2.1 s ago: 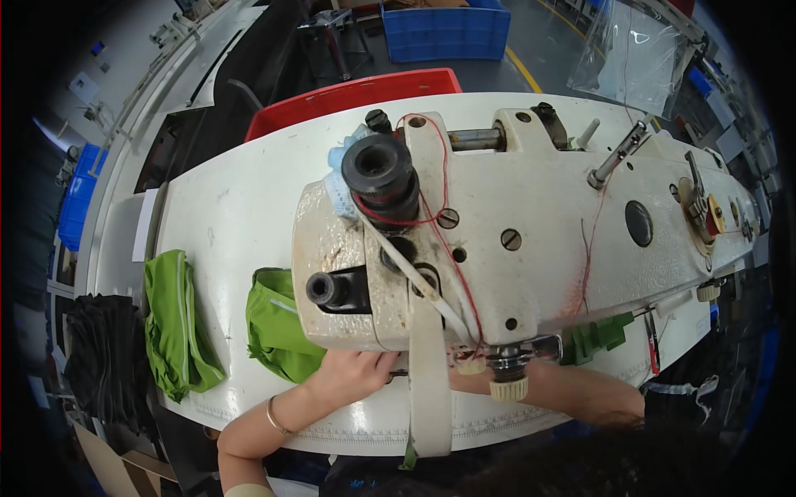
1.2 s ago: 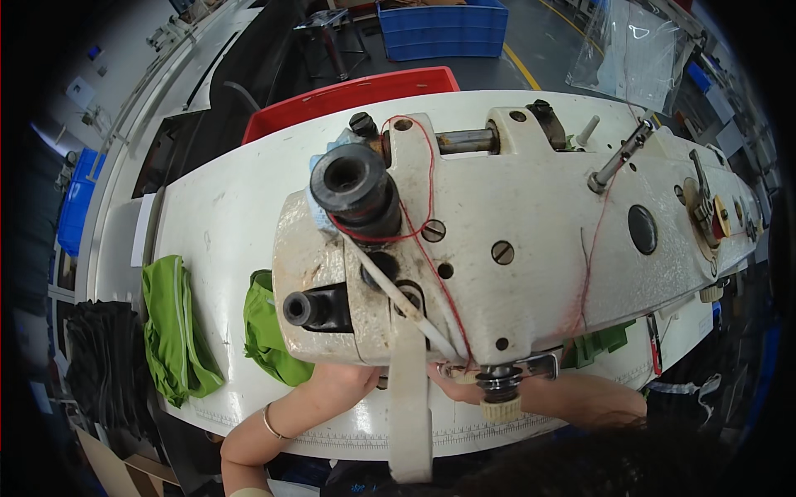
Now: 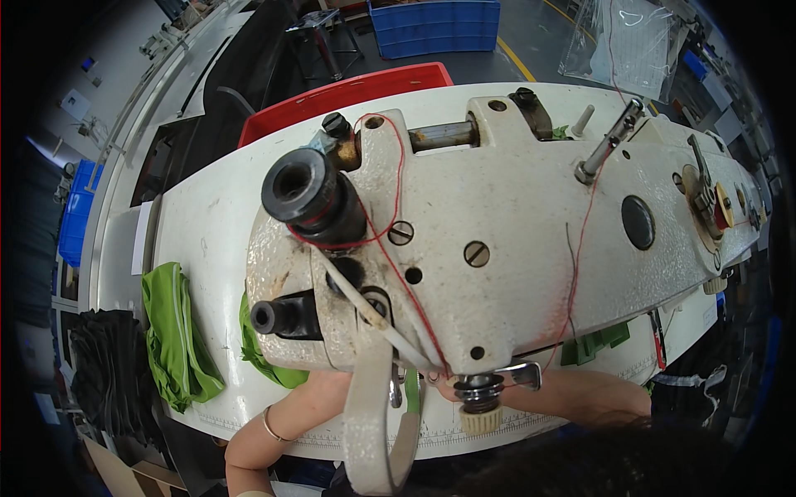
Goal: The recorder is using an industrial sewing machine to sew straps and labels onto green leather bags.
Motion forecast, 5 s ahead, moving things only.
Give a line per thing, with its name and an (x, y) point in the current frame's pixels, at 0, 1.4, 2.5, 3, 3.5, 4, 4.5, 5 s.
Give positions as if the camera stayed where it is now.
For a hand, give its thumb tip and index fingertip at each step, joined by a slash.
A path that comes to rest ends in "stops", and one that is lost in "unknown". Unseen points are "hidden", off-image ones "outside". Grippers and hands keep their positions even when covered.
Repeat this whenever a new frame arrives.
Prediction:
green bag with grey stripe: (257, 348) (282, 345) (278, 318) (285, 317) (281, 317) (276, 321) (284, 310) (285, 325)
green strap: (412, 393) (420, 410) (407, 393) (413, 401) (410, 397) (407, 411) (415, 394) (407, 401)
left hand: (377, 371)/(384, 345) (387, 368)/(402, 350) (373, 351)/(383, 331) (384, 359)/(398, 341) (384, 358)/(398, 338) (388, 351)/(407, 327) (391, 349)/(406, 324) (381, 352)/(386, 333)
right hand: (440, 372)/(449, 374) (450, 381)/(440, 375) (430, 373)/(416, 351) (445, 369)/(438, 363) (441, 366)/(421, 350) (448, 364)/(444, 359) (447, 361)/(443, 356) (444, 369)/(426, 359)

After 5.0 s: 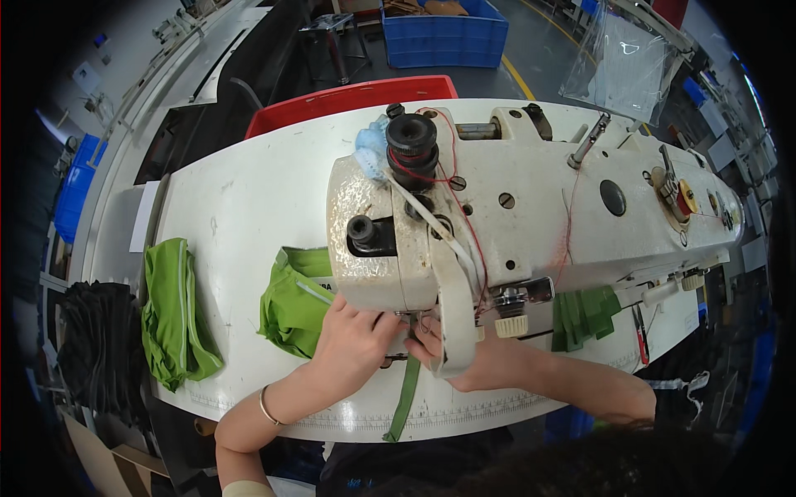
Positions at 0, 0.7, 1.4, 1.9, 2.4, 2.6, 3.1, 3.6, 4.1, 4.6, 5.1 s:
green bag with grey stripe: (298, 301) (301, 309) (304, 340) (303, 350) (305, 355) (304, 356) (315, 302) (372, 352) (355, 329) (373, 357) (367, 357)
green strap: (409, 383) (417, 385) (413, 402) (416, 393) (413, 403) (412, 404) (415, 368) (426, 359) (427, 355) (431, 370) (427, 380)
left hand: (388, 332)/(395, 314) (398, 342)/(409, 326) (396, 361)/(410, 346) (399, 363)/(413, 345) (397, 366)/(415, 347) (396, 367)/(412, 349) (402, 330)/(410, 316) (389, 439)/(395, 432) (314, 350)/(325, 352) (404, 439)/(415, 427) (382, 440)/(399, 425)
right hand: (446, 354)/(430, 342) (451, 361)/(447, 353) (444, 375)/(437, 360) (443, 373)/(445, 360) (445, 377)/(454, 365) (444, 375)/(451, 363) (452, 355)/(443, 341) (450, 425)/(436, 410) (450, 426)/(440, 417) (454, 432)/(444, 417) (452, 434)/(442, 420)

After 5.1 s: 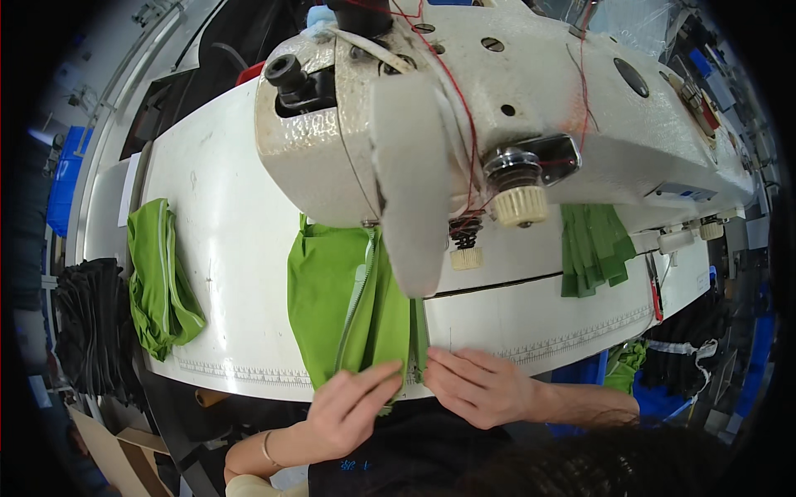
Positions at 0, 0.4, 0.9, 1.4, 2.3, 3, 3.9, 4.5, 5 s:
green bag with grey stripe: (351, 304) (354, 310) (337, 318) (360, 318) hidden (314, 305) (316, 308) (314, 306) (316, 278)
green strap: (420, 329) (422, 333) (425, 351) hidden hidden hidden hidden hidden hidden
left hand: (372, 400)/(390, 381) (394, 398)/(402, 383) (405, 394)/(412, 378) (402, 379)/(414, 360) (370, 302)/(389, 284) (393, 321)/(392, 289) (393, 328)/(398, 300) (382, 325)/(393, 297) (392, 283)/(403, 261)
right hand: (450, 391)/(438, 375) (454, 390)/(441, 373) (454, 394)/(441, 373) (460, 389)/(439, 366) (451, 322)/(440, 308) (453, 304)/(444, 294) (452, 309)/(448, 302) (453, 291)/(445, 280) (441, 294)/(431, 284)

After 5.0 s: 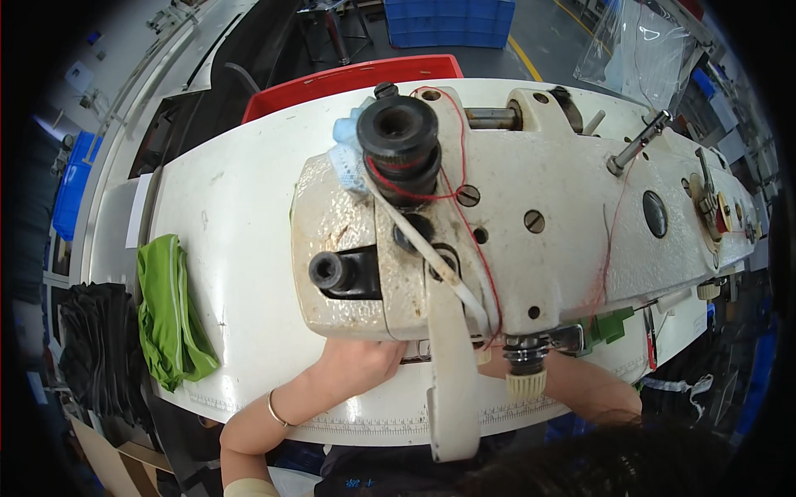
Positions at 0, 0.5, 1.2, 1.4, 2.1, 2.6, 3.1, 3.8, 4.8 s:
green bag with grey stripe: (327, 335) (333, 304) (658, 417) (616, 415) hidden hidden hidden hidden hidden
green bag with grey stripe: (170, 312) (170, 312) (170, 312) (170, 312) (170, 312) (162, 311) (154, 331) (283, 389) (354, 358)
left hand: (399, 341)/(410, 322) (378, 400)/(378, 394) (428, 460)/(446, 440) (419, 442)/(434, 426) (162, 389)/(169, 383) (179, 343)/(153, 320) (165, 327)/(166, 321) (287, 363)/(284, 351) (398, 229)/(398, 217)
right hand: (445, 349)/(436, 339) (444, 370)/(435, 357) (629, 452)/(652, 430) (600, 426)/(624, 402) (441, 427)/(438, 405) (175, 313)/(175, 300) (176, 359)/(179, 337) (349, 444)/(308, 432) (415, 377)/(387, 361)

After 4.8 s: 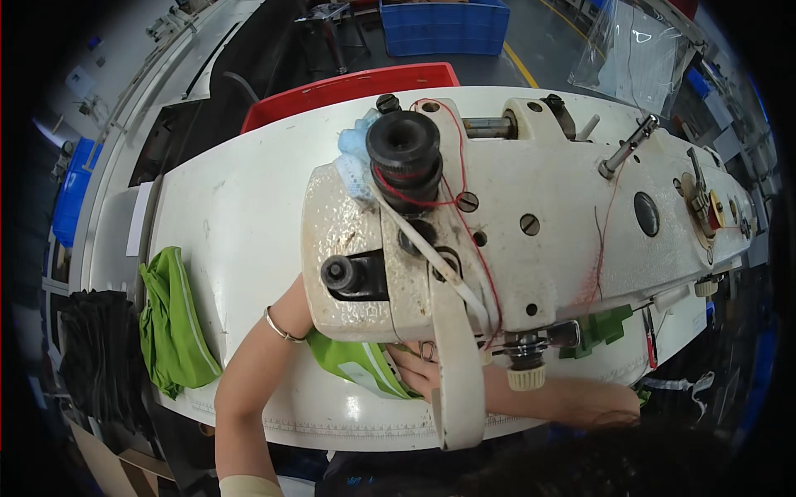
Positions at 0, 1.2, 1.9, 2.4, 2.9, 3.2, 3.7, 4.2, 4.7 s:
green bag with grey stripe: (358, 363) (356, 344) stops
green strap: hidden hidden hidden hidden (633, 442) (519, 463) (421, 473) (411, 463) outside
left hand: (400, 238)/(401, 225) (466, 448)/(469, 439) (555, 296)/(567, 270) (555, 247)/(562, 230) (568, 235)/(566, 226) (522, 453)/(522, 438) (413, 474)/(416, 462) (353, 450)/(356, 444) outside
right hand: (418, 381)/(390, 366) (566, 209)/(568, 188) (565, 214)/(565, 196) (570, 229)/(571, 212) (640, 444)/(647, 418) (534, 475)/(530, 449) (427, 482)/(428, 462) (462, 463)/(463, 458) outside/(498, 485)

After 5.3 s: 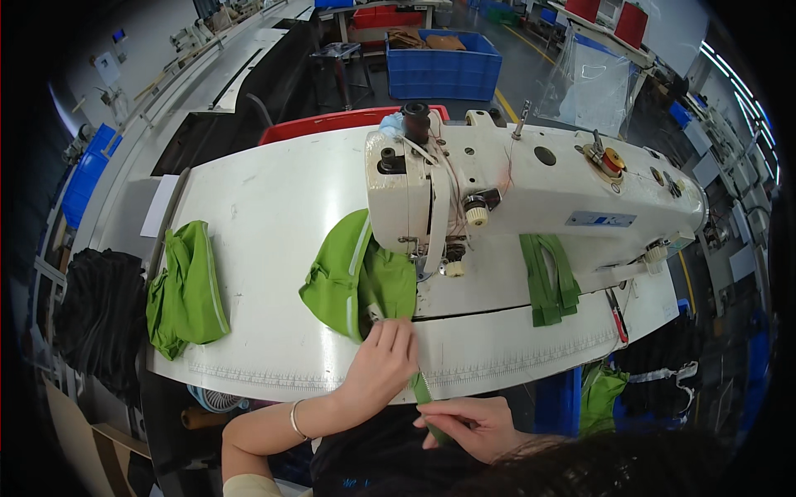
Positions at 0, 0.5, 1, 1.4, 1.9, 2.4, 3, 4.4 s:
green bag with grey stripe: (358, 278) (327, 249) (315, 274) (307, 255) (305, 262) (305, 264) (312, 282) (329, 246)
green strap: (422, 393) (421, 347) (424, 357) (415, 343) (415, 347) (415, 347) (416, 356) (413, 341)
left hand: (399, 354)/(403, 334) (390, 312)/(393, 301) (391, 324)/(400, 301) (381, 326)/(396, 306) (376, 332)/(391, 313) (377, 332)/(396, 312) (393, 335)/(403, 316) (385, 308)/(386, 296)
right hand: (434, 425)/(421, 399) (444, 330)/(440, 320) (443, 331)/(442, 325) (432, 331)/(425, 323) (424, 342)/(419, 329) (428, 343)/(430, 338) (441, 341)/(436, 335) (434, 337)/(421, 323)

